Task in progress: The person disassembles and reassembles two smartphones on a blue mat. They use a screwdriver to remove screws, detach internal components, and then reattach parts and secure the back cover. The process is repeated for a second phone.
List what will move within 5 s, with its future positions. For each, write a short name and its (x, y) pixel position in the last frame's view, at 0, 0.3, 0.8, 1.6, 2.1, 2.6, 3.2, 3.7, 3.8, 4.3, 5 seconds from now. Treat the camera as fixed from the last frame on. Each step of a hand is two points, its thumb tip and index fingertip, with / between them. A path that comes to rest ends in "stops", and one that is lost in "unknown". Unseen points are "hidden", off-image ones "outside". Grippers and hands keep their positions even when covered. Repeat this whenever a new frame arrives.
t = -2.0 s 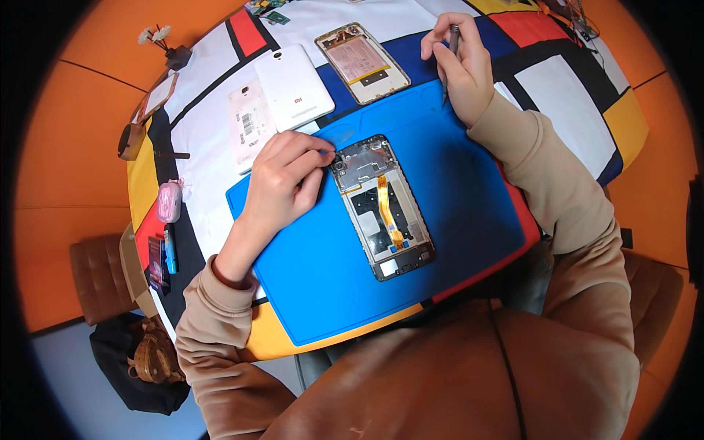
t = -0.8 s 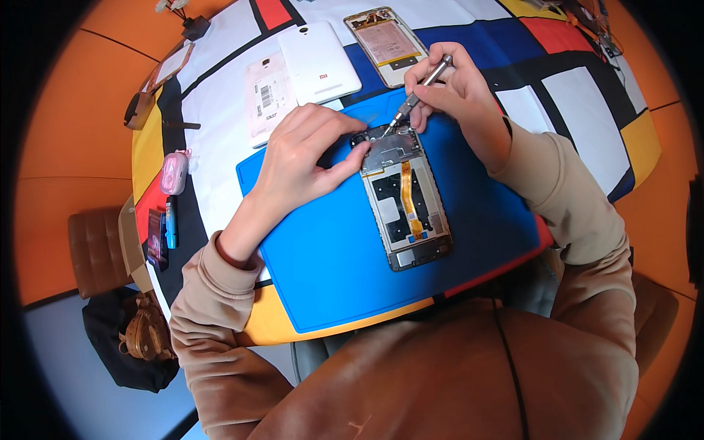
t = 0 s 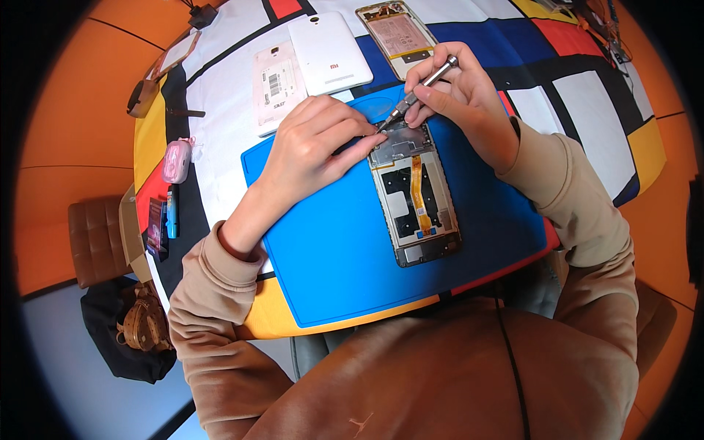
gray metal precision screwdriver: (419, 92) (419, 92) (419, 93) (437, 86) (434, 88) (433, 93) (433, 94) (433, 95) (434, 96) (420, 80) (411, 72)
left hand: (376, 142)/(367, 135) (369, 141)/(367, 134) (376, 144)/(369, 136) (374, 152)/(388, 128) stops
right hand: (420, 91)/(423, 63) (422, 92)/(425, 62) (421, 93)/(424, 63) (434, 83)/(430, 50) (429, 87)/(427, 53) (428, 94)/(422, 64) (426, 97)/(422, 65) (431, 99)/(423, 70) (428, 99)/(420, 69) (404, 96)/(403, 61) (396, 75)/(393, 55)

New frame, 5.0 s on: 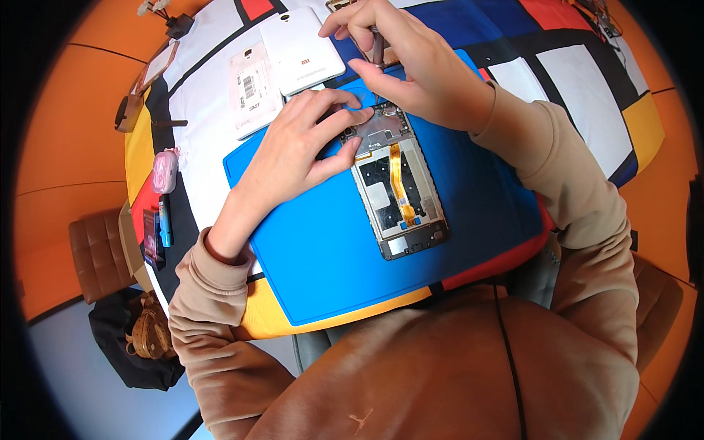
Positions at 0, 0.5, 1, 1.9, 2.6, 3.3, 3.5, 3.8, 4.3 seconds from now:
gray metal precision screwdriver: (377, 58) (375, 60) (379, 61) (378, 62) (382, 61) (391, 60) (410, 53) (428, 46) (405, 63)
left hand: (352, 143)/(363, 118) (352, 141)/(365, 118) (354, 141)/(366, 119) (354, 142)/(365, 114) (350, 144)/(363, 113) (354, 145)/(366, 113) (355, 147)/(368, 112) (348, 153)/(363, 111) (348, 189)/(379, 102)
right hand: (363, 63)/(356, 43) (371, 67)/(360, 51) (365, 70)/(359, 54) (374, 73)/(358, 54) (367, 67)/(367, 51) (379, 57)/(365, 34) (396, 35)/(387, 29) (405, 23)/(399, 17) (389, 45)/(385, 36)

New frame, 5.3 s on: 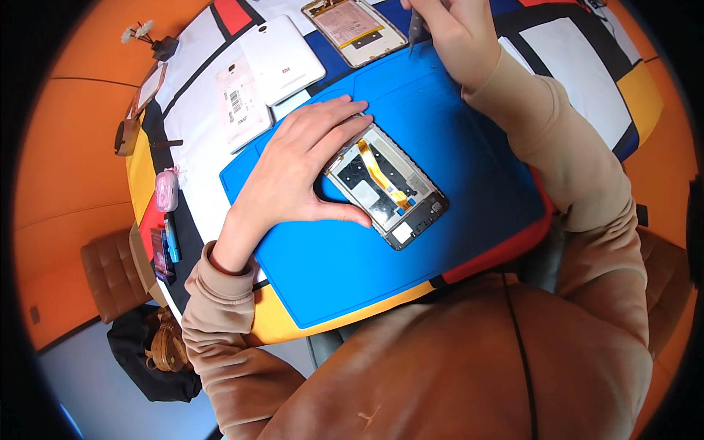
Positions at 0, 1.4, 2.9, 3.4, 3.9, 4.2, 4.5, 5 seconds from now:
gray metal precision screwdriver: (416, 20) (395, 57) (372, 72) (372, 68) (415, 65) (412, 68) (408, 78) (402, 77)
opened black smartphone with orange ribbon cable: (378, 179) (359, 175) (362, 177) (362, 177) (365, 174) stops
left hand: (363, 228)/(369, 120) (368, 185)/(328, 133) (347, 140)/(342, 137) (348, 140)/(341, 122) (379, 208)/(399, 147) (383, 213)/(400, 149) (381, 213)/(401, 148) (378, 205)/(399, 147)
right hand: outside (379, 28)/(379, 20) (358, 73)/(369, 46) (350, 63)/(364, 37) (404, 49)/(400, 45) (400, 56)/(392, 52) (394, 77)/(393, 73) (382, 76)/(388, 70)

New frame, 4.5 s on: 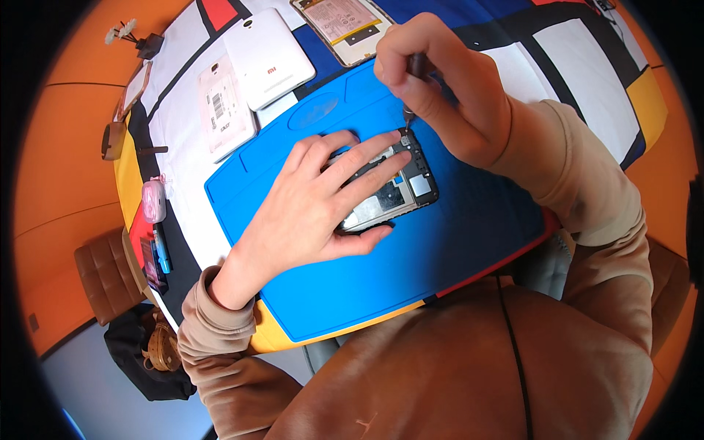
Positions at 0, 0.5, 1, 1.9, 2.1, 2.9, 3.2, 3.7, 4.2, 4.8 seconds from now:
gray metal precision screwdriver: (414, 86) (406, 83) (405, 75) (390, 90) (394, 81) (401, 84) (406, 87) (415, 85) (420, 80) (421, 81)
opened black smartphone with orange ribbon cable: (362, 186) (359, 183) (356, 183) (345, 193) (347, 194) (354, 194) stops
left hand: (378, 228)/(401, 159) (375, 220)/(399, 159) (382, 224)/(401, 156) (431, 236)/(409, 178) (436, 231)/(406, 176) (436, 217)/(405, 177) stops
right hand: (397, 85)/(397, 80) (383, 80)/(391, 76) (373, 77)/(391, 73) (376, 95)/(352, 86) (383, 86)/(401, 77) (392, 79)/(398, 65) (397, 77)/(417, 61) (410, 70)/(412, 58) (409, 61)/(423, 53) (410, 63)/(415, 57)

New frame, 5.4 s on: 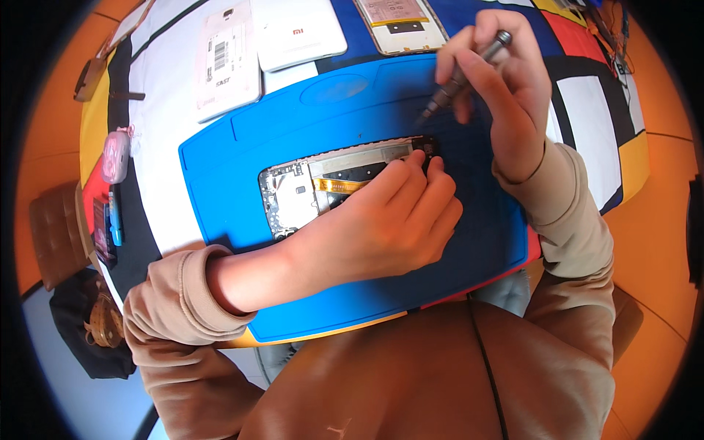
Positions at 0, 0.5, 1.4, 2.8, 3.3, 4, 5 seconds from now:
gray metal precision screwdriver: (462, 77) (415, 87) (459, 64) (490, 82) (491, 85) (479, 99) (452, 101)
left hand: (426, 217)/(424, 183) (413, 203)/(427, 180) (406, 131)/(404, 113) (412, 142)/(403, 134) (409, 145)/(406, 114) (415, 161)/(409, 133) (414, 164)/(403, 135)
right hand: (470, 55)/(464, 35) (420, 84)/(418, 62) (461, 34)/(464, 29) (492, 70)/(485, 52) (495, 72)/(490, 53) (468, 95)/(465, 67) (436, 108)/(425, 72)

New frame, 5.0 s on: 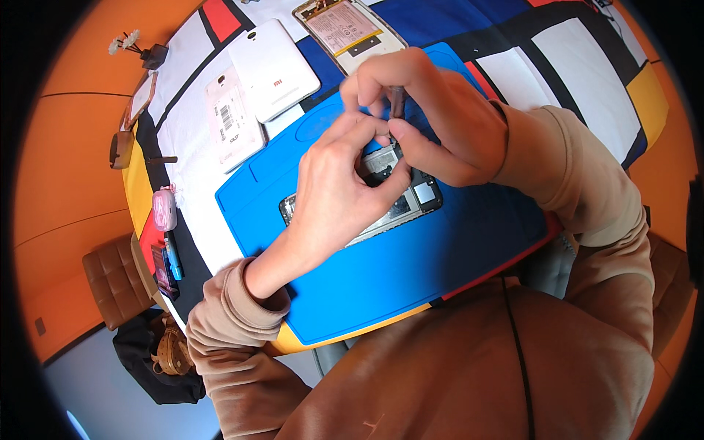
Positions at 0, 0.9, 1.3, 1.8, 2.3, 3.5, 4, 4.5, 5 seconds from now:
gray metal precision screwdriver: (397, 110) (401, 108) (395, 103) (405, 108) (405, 108) (400, 106) (398, 103) (426, 94) (431, 124)
opened black smartphone with orange ribbon cable: (362, 196) (361, 195) (362, 195) (361, 194) (361, 196) (362, 196) (363, 194) (367, 197) (377, 192)
left hand: (405, 166)/(388, 144) (387, 161)/(383, 147) (388, 160)/(383, 145) (387, 161)/(385, 146) (390, 161)/(386, 145) (391, 153)/(384, 137) (392, 155)/(385, 140) (392, 149)/(394, 134) (387, 117)/(404, 119)
right hand: (392, 118)/(359, 99) (407, 111)/(381, 103) (384, 112)/(371, 101) (404, 109)/(393, 113) (395, 116)/(384, 94) (396, 116)/(391, 100) (390, 118)/(383, 96) (409, 108)/(410, 98) (446, 130)/(427, 121)

